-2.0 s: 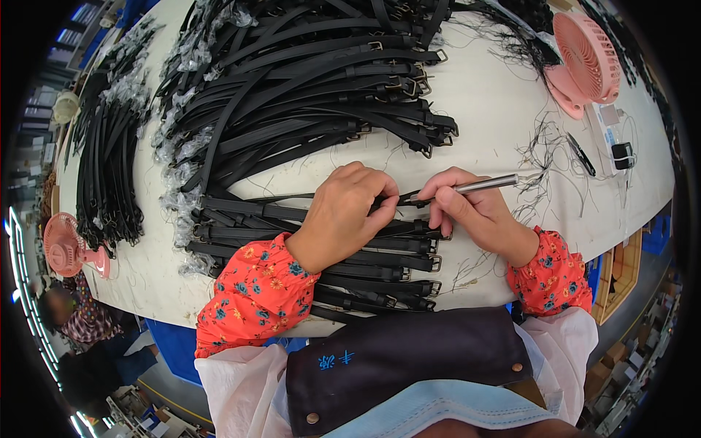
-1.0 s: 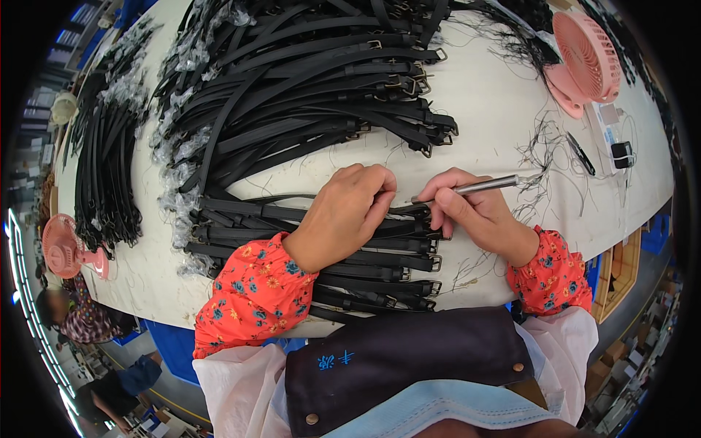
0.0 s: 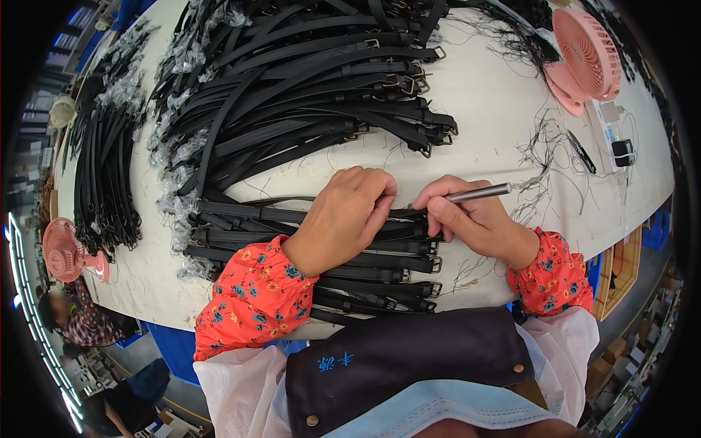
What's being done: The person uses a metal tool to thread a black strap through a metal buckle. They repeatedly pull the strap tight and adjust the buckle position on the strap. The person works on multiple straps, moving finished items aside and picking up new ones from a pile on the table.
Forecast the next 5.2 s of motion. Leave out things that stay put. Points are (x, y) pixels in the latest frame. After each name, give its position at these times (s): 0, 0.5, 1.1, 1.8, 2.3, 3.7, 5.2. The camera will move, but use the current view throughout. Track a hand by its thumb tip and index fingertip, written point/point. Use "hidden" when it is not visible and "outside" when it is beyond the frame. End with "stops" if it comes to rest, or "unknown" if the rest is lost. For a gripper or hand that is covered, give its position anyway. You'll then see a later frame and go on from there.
corded metal pen tool: (463, 196) (461, 198) (458, 205) (442, 212) (443, 214) (374, 174) (367, 175)
right hand: (431, 202)/(416, 207) (430, 203)/(416, 207) (429, 209)/(420, 199) (424, 212)/(414, 207) (427, 211)/(413, 205) (347, 178)/(331, 179) (342, 180)/(328, 187)

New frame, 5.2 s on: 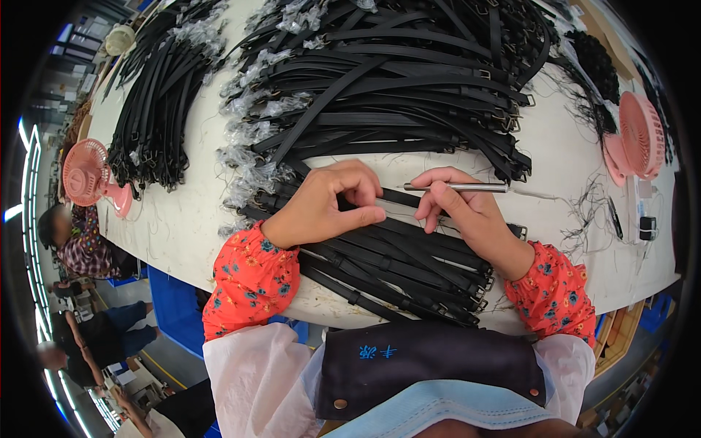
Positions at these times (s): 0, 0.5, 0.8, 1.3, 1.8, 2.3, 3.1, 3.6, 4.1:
corded metal pen tool: (456, 187) (459, 184) (461, 184) (440, 212) (442, 207) (440, 210) (438, 208) (474, 209) (496, 245)
black buckled strap: hidden hidden hidden hidden (394, 221) (394, 221) (394, 221) (394, 221) (401, 202)
left hand: (378, 218)/(372, 211) (377, 188)/(377, 181) (376, 195)/(373, 180) (372, 201)/(377, 189) (361, 194)/(375, 188) (369, 182)/(372, 180) (291, 120)/(291, 124) (326, 164)/(329, 144) (365, 203)/(382, 187)
right hand: (436, 185)/(414, 187) (442, 179)/(418, 184) (444, 179)/(419, 184) (425, 210)/(415, 197) (429, 202)/(420, 192) (426, 203)/(414, 193) (430, 209)/(418, 194) (456, 209)/(451, 196) (492, 246)/(482, 233)

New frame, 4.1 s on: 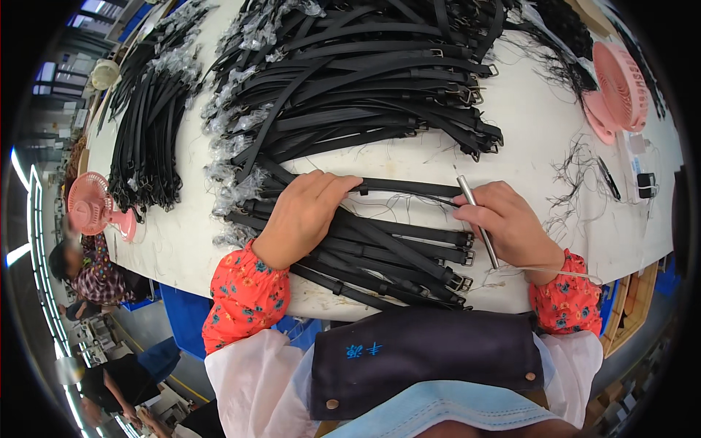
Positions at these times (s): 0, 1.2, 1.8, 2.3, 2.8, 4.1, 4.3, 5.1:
corded metal pen tool: (478, 222) (481, 220) (480, 196) (439, 160) (434, 164) (413, 185) (413, 185) (412, 195)
black buckled strap: (375, 192) (364, 200) (369, 202) (382, 200) (366, 205) stops
left hand: (341, 198)/(353, 180) (331, 207)/(334, 185) (360, 202)/(360, 192) (373, 190)/(365, 189) (356, 210)/(360, 193) (350, 178)/(350, 180) (351, 178)/(351, 181) (350, 214)/(351, 192)
right hand: (474, 223)/(460, 211) (481, 225)/(473, 217) (466, 203)/(448, 189) (435, 150)/(411, 157) (418, 158)/(398, 177) (395, 186)/(376, 193) (395, 188)/(375, 193) (394, 207)/(383, 190)

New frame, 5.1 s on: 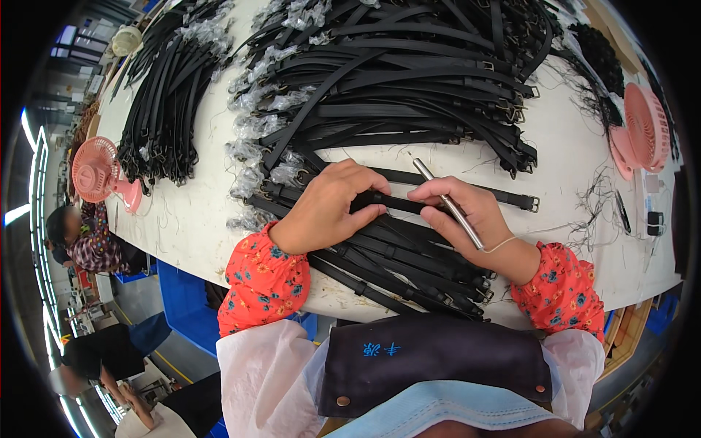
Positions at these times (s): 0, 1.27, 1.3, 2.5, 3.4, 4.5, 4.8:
corded metal pen tool: (448, 203) (435, 215) (434, 215) (447, 208) (517, 236) (513, 233) (552, 212)
black buckled strap: (400, 176) (400, 176) (400, 176) (400, 176) (420, 204) (436, 181) (421, 134)
black buckled strap: (394, 203) (389, 210) (387, 210) (388, 190) (419, 207) (437, 185) (420, 140)
left hand: (379, 213)/(384, 191) (370, 208)/(375, 196) (367, 209)/(372, 198) (253, 127)/(255, 128) (399, 246)/(408, 239) (417, 176)/(438, 168) (336, 113)/(352, 101)
right hand: (428, 211)/(420, 193) (420, 221)/(412, 208) (418, 223)/(409, 210) (433, 205)/(423, 198) (497, 245)/(498, 233) (497, 234)/(502, 233) (528, 214)/(537, 207)

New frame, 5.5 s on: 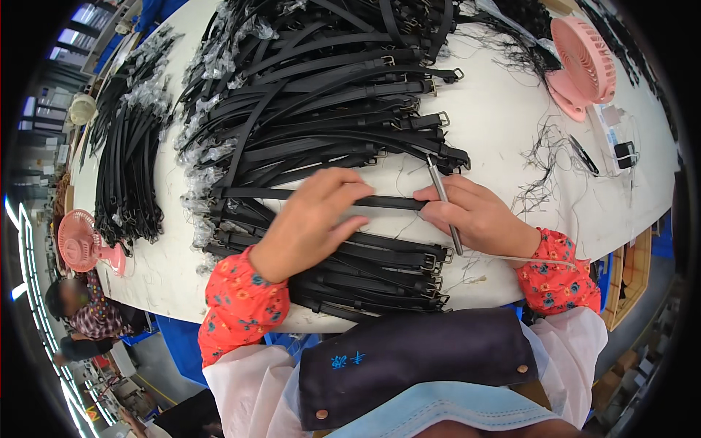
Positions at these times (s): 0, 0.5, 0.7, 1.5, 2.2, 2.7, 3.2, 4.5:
corded metal pen tool: (445, 206) (475, 194) (476, 185) (466, 188) (471, 185) (469, 188) (467, 189) (481, 183)
left hand: (360, 221)/(369, 188) (388, 215)/(395, 207) (393, 207)/(393, 200) (395, 203)/(395, 198) (397, 202)/(402, 190) (400, 198)/(399, 195) (401, 198)/(398, 195) (397, 219)/(407, 199)
right hand: (437, 219)/(431, 213) (461, 198)/(441, 181) (460, 186)/(437, 187) (448, 189)/(429, 199) (456, 185)/(436, 194) (450, 188)/(432, 198) (449, 190)/(430, 200) (469, 181)/(444, 185)

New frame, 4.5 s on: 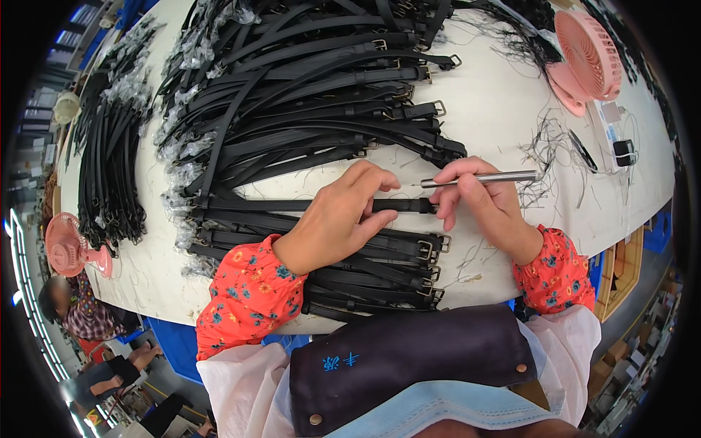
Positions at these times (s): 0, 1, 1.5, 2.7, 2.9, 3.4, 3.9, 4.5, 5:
corded metal pen tool: (479, 178) (464, 191) (463, 191) (465, 188) (468, 188) (457, 169) (459, 158) (467, 167) (472, 181)
black buckled strap: (307, 205) (310, 208) (309, 208) (307, 210) (308, 210) (298, 248) (299, 223) stops
black buckled strap: (294, 166) (294, 166) (294, 166) (294, 166) (294, 166) (294, 166) (269, 183) (307, 203) (308, 204)
left hand: (388, 215)/(398, 194) (396, 205)/(399, 203) (396, 206)/(398, 203) (389, 214)/(391, 209) (388, 208)/(390, 201) (385, 265)/(385, 260) (338, 178)/(341, 155) (392, 223)/(404, 195) (383, 221)/(390, 206)
right hand: (466, 176)/(438, 178) (443, 195)/(427, 209) (442, 194)/(427, 209) (442, 192)/(425, 204) (445, 189)/(427, 202) (445, 174)/(435, 159) (452, 160)/(439, 145) (450, 167)/(442, 153) (458, 185)/(434, 180)

